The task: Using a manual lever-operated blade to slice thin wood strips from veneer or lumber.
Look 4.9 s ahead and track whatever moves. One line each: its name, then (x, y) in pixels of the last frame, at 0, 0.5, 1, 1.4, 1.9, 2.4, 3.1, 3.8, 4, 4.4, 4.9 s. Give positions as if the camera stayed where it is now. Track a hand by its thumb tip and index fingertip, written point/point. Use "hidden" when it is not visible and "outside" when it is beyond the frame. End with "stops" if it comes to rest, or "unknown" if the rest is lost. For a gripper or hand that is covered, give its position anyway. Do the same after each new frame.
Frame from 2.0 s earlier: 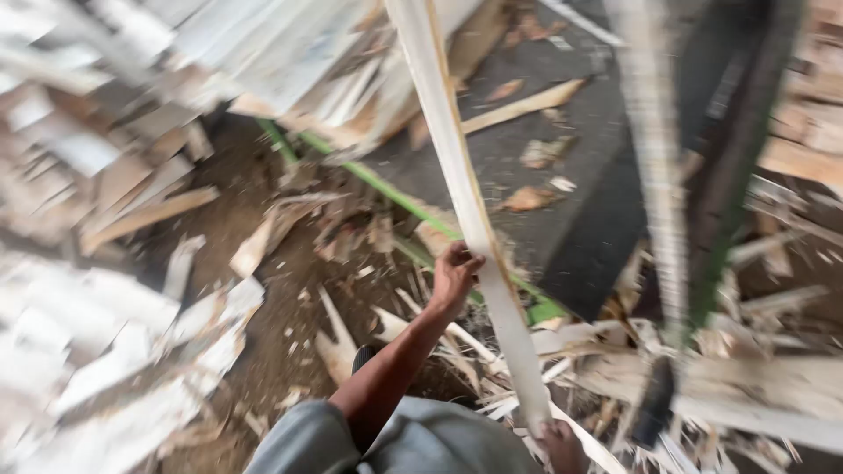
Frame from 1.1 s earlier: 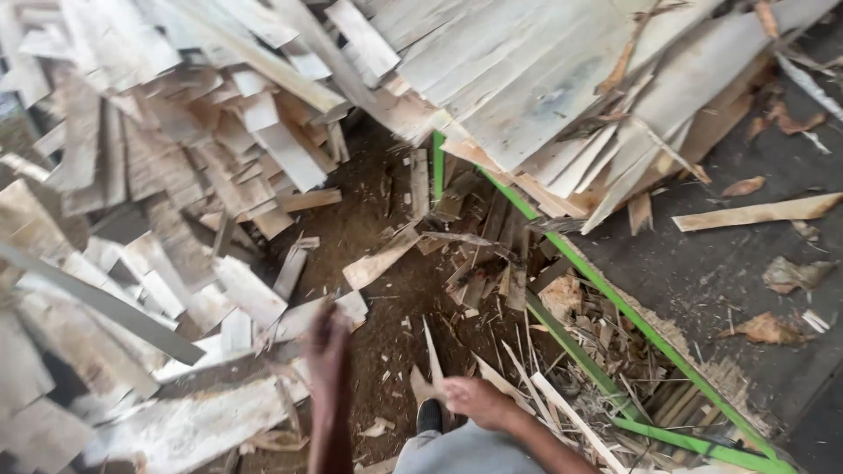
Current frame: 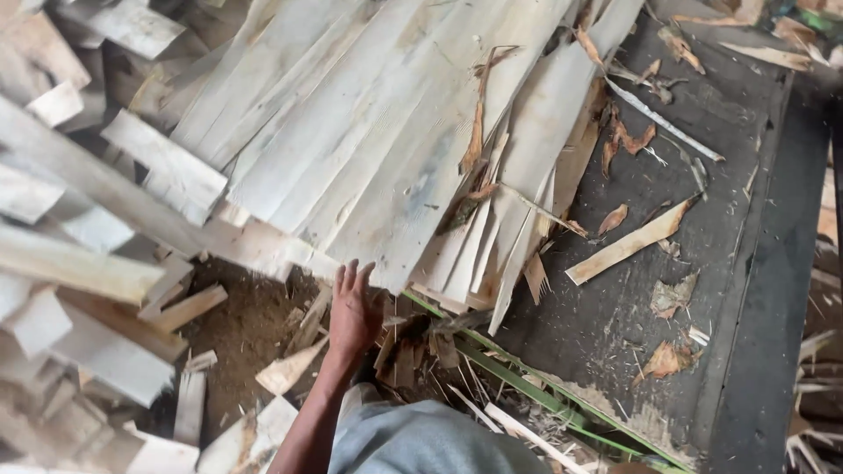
wide pale veneer sheet with dark knots: (395, 125) (395, 125) (402, 90) (409, 98) (420, 98) (475, 95) (612, 203) (584, 192) (584, 188) (576, 181) (595, 180)
left hand: (382, 297)/(370, 270) (405, 310)/(402, 254) (296, 199)/(258, 172) (285, 181)/(250, 166) (294, 184)/(280, 176) (439, 214)/(431, 212) (429, 271)/(423, 233) (453, 240)/(439, 207) (450, 228)/(439, 198) (434, 220)/(427, 196) (431, 220)/(425, 195)
right hand: (655, 464)/(639, 343) (432, 246)/(466, 223) (401, 254)/(440, 229) (422, 264)/(428, 255) (425, 274)/(458, 252) (451, 170)/(461, 175) (668, 356)/(679, 352) (521, 288)/(545, 278) (500, 233)/(522, 221) (486, 173)/(491, 163) (499, 180)/(507, 185)

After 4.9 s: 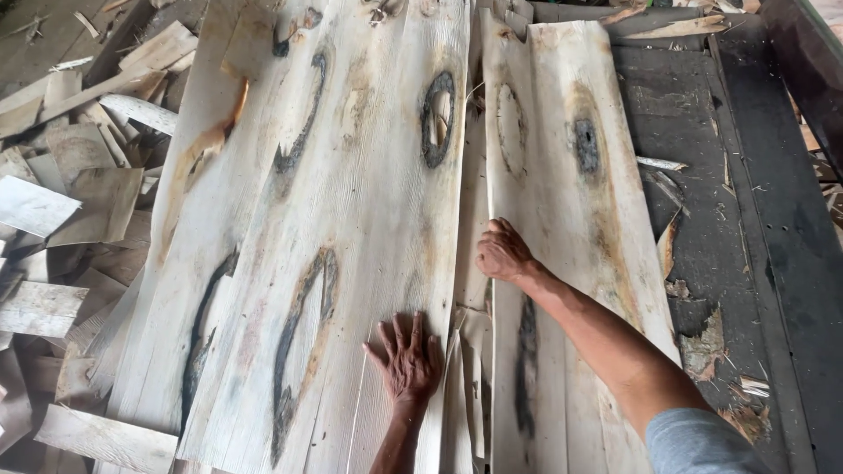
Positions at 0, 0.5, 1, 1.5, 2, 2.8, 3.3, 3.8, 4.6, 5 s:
wide pale veneer sheet with dark knots: (573, 230) (600, 231) (612, 245) (623, 265) (633, 257) hidden hidden (640, 398) (834, 395) (661, 339)
thin veneer sliver: hidden (437, 383) (499, 428) (505, 392) hidden hidden hidden hidden hidden hidden
left hand: (433, 338)/(415, 312) (435, 337)/(412, 310) (433, 336)/(409, 309) (446, 329)/(420, 301) (462, 379)/(442, 344) (462, 370)/(442, 336) outside/(510, 464) outside outside outside
right hand: (481, 256)/(491, 255) (481, 317)/(500, 319) (499, 348)/(517, 354) (517, 416)/(540, 380) outside unknown

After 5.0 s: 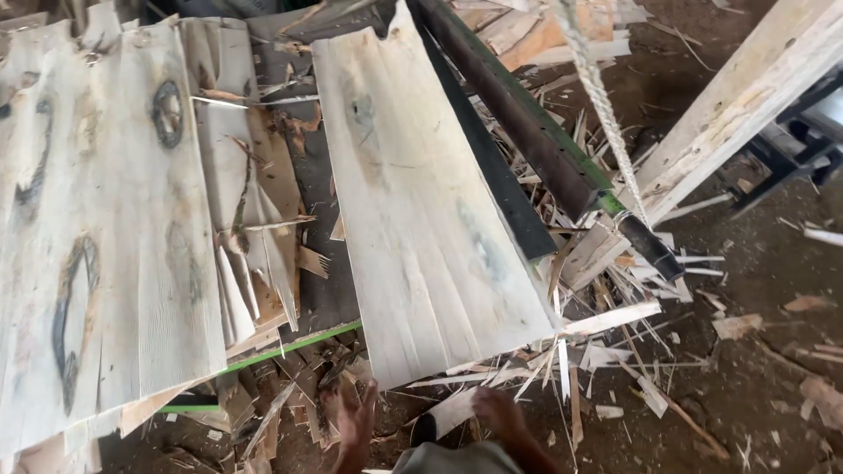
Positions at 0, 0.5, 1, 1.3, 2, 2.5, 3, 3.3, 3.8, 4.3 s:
wide pale veneer sheet with dark knots: (415, 198) (424, 197) (464, 197) (458, 199) (482, 181) (489, 159) (478, 170) (480, 167) (477, 163) (468, 158)
green lever blade with black handle: (520, 118) (520, 118) (520, 118) (520, 118) (516, 105) (529, 96) (523, 93) (526, 90) (525, 106) (509, 125)
left hand: (373, 379)/(356, 358) (391, 327)/(396, 335) (450, 321)/(438, 306) (454, 320)/(440, 315) (488, 296)/(472, 301) (493, 269)/(466, 241) (484, 267)/(472, 246) (484, 272)/(469, 250) (489, 262)/(459, 245) (484, 256)/(476, 250)
right hand: (475, 399)/(474, 399) (581, 328)/(574, 325) (601, 318)/(587, 318) (605, 312)/(598, 312) (684, 228)/(645, 224) (674, 233)/(654, 213) (677, 225)/(666, 215) (676, 222)/(661, 212) (658, 238)/(651, 219) (628, 264)/(626, 247)

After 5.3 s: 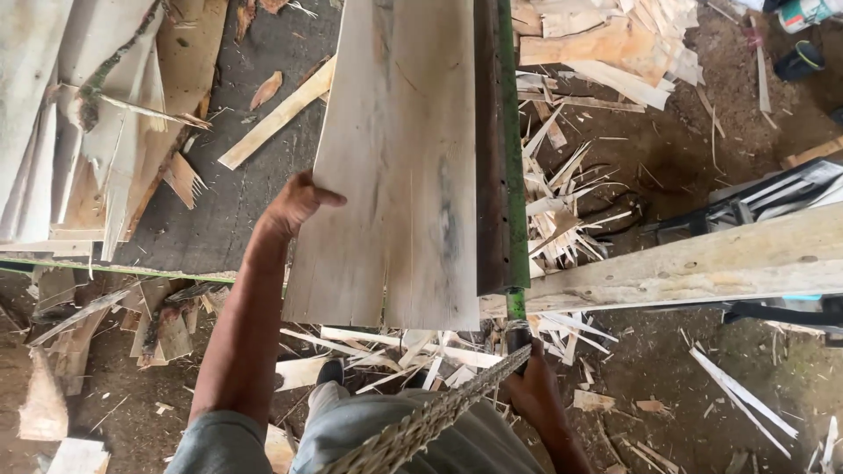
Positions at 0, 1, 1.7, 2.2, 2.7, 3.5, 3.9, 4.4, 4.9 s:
wide pale veneer sheet with dark knots: (398, 132) (397, 141) (387, 143) (381, 129) (401, 147) (447, 166) (409, 162) (435, 175) (426, 192)
green lever blade with black handle: (501, 132) (499, 160) (488, 163) (497, 144) (498, 136) (500, 136) (498, 134) (520, 125) (513, 131)
left hand: (345, 204)/(342, 186) (341, 194)/(343, 172) (315, 212)/(300, 200) (288, 241)/(278, 230) (326, 264)/(321, 252) (399, 262)/(395, 229) (344, 270)/(342, 237) (357, 294)/(348, 262) (365, 325)/(361, 289)
right hand: (505, 370)/(526, 342) (509, 369)/(535, 341) (488, 371)/(507, 348) (494, 365)/(513, 347) (490, 365)/(506, 350) (494, 368)/(508, 354) (495, 368)/(509, 351) (539, 368)/(537, 351) (531, 369)/(528, 346)

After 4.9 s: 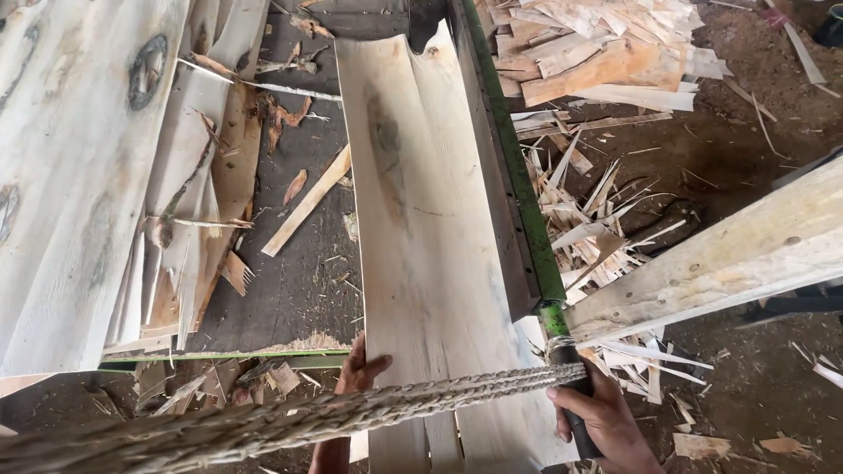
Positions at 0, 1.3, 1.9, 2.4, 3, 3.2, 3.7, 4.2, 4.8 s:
wide pale veneer sheet with dark knots: (428, 237) (419, 238) (419, 235) (451, 234) (464, 253) (463, 254) (439, 248) (428, 232) (424, 231)
left hand: (392, 369)/(385, 335) (328, 359)/(341, 327) (365, 363)/(346, 329) (426, 349)/(421, 324) (450, 365)/(434, 338) (442, 374)/(432, 341) (397, 386)/(388, 358) (382, 343)/(363, 321) (363, 340)/(347, 310)
right hand: (552, 389)/(551, 367) (566, 392)/(559, 368) (541, 401)/(539, 381) (547, 393)/(545, 368) (550, 394)/(551, 357) (552, 391)/(553, 360) (557, 397)/(555, 364) (542, 394)/(543, 364) (545, 397)/(546, 359)

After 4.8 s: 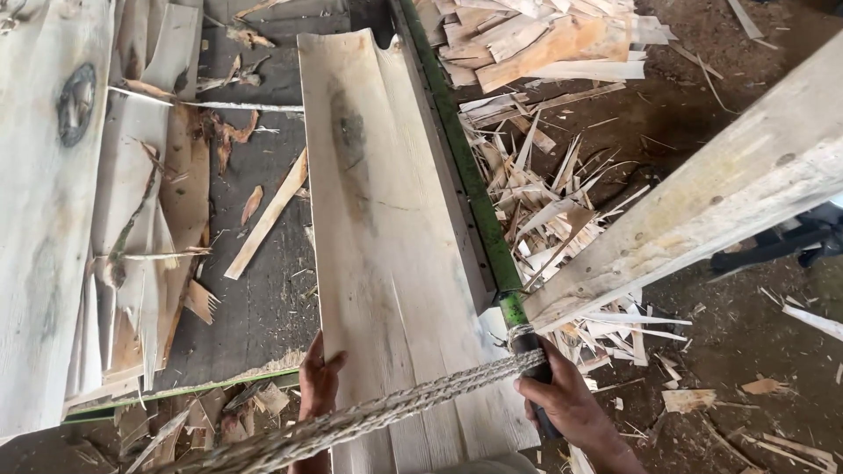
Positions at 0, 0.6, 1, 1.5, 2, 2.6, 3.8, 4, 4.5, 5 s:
wide pale veneer sheet with dark knots: (389, 237) (372, 238) (360, 236) (376, 226) (371, 223) (364, 211) (357, 222) (357, 208) (355, 174) (358, 185)
green lever blade with black handle: (461, 171) (448, 169) (455, 164) (465, 164) (460, 173) (444, 163) (442, 175) (442, 165) (438, 168) (442, 184)
left hand: (343, 355)/(324, 327) (325, 349)/(306, 319) (306, 342)/(290, 313) (316, 343)/(298, 311) (313, 329)/(297, 300) (311, 328)/(292, 302) (325, 330)/(301, 312) (318, 318)/(296, 297) (310, 255)/(295, 239) (312, 263)/(298, 246)
right hand: (516, 383)/(515, 345) (501, 388)/(508, 341) (489, 398)/(506, 344) (511, 398)/(523, 338) (506, 400)/(520, 342) (487, 400)/(507, 341) (486, 405)/(507, 354) (482, 405)/(505, 348) (484, 404)/(506, 349) (483, 412)/(502, 364)

